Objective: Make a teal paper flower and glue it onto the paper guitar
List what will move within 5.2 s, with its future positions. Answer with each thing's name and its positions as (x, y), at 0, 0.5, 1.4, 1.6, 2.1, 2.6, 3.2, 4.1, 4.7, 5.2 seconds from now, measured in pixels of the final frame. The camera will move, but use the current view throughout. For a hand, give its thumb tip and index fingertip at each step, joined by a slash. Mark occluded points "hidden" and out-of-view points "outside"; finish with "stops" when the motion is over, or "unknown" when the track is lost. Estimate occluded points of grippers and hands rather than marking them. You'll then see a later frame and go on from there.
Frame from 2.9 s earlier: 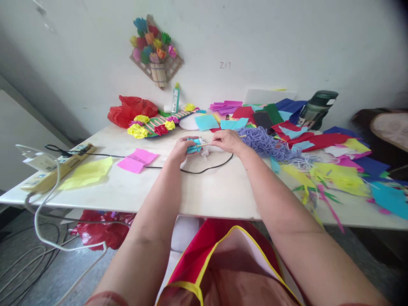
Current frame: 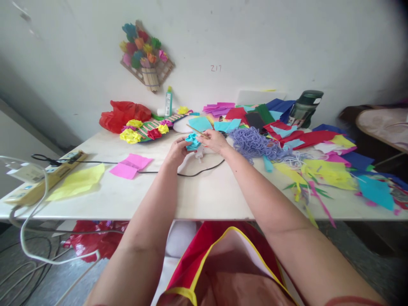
thin wooden stick: (200, 133) (213, 136) (212, 141) stops
left hand: (192, 143)/(191, 140) (184, 143)/(185, 139) stops
right hand: (198, 139)/(201, 139) (208, 139)/(216, 143) (208, 143)/(215, 145) (208, 143)/(215, 145) (209, 142)/(213, 143) (209, 142)/(213, 142) (209, 141)/(213, 143) (209, 141)/(210, 141) (208, 142)/(210, 145) (208, 142)/(210, 145)

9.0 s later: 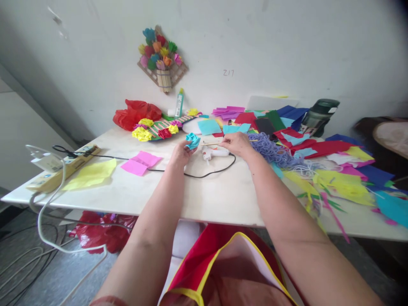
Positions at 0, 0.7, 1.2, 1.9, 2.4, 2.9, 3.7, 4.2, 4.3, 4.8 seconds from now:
right hand: (220, 144)/(223, 145) (218, 144)/(220, 144) (217, 144)/(219, 144) (217, 143)/(217, 144) (216, 143)/(217, 145) (213, 144)/(215, 146) stops

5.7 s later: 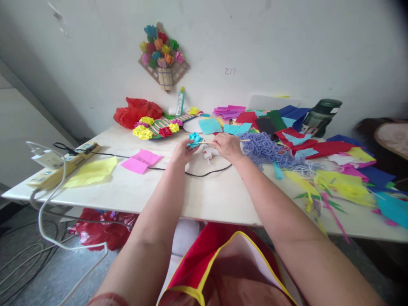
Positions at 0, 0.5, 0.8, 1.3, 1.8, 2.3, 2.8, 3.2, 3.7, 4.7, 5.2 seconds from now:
thin wooden stick: (217, 142) (217, 141) (219, 140) (218, 141) (218, 142) (218, 142) (219, 143) (218, 144) (218, 144) (226, 139) (223, 141)
right hand: (210, 142)/(213, 143) (214, 141)/(216, 142) (218, 140)/(219, 140) (217, 142)/(219, 143) (216, 143)/(218, 143) (217, 143)/(218, 144) (215, 143)/(216, 145) (214, 143)/(215, 145) (213, 143)/(214, 144) (222, 139)/(225, 139) (221, 142)/(223, 142)

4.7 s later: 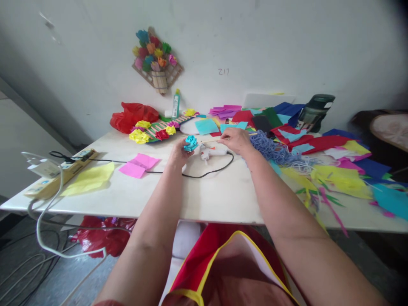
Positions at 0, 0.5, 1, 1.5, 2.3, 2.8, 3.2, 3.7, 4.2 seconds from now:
thin wooden stick: (222, 139) (219, 141) stops
right hand: (218, 139)/(221, 140) (217, 142)/(220, 142) (215, 144)/(217, 145) (213, 145)/(214, 146) (210, 147)/(213, 148) (210, 147)/(213, 149) (210, 147)/(212, 147) (211, 146)/(212, 146) (212, 145)/(216, 148)

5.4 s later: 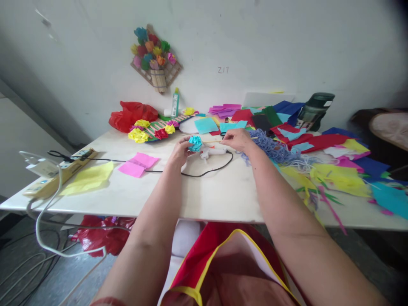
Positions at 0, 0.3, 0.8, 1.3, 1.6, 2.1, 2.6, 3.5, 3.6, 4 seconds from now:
thin wooden stick: (224, 140) (224, 140) (222, 140) (219, 141) (219, 142) (218, 143) (219, 141) (217, 143) stops
right hand: (221, 142)/(223, 142) (221, 143)/(223, 143) (219, 143)/(221, 143) (217, 144)/(219, 144) (217, 145)/(219, 145) (216, 145)/(218, 145) (217, 143)/(218, 143) (213, 145)/(215, 147) stops

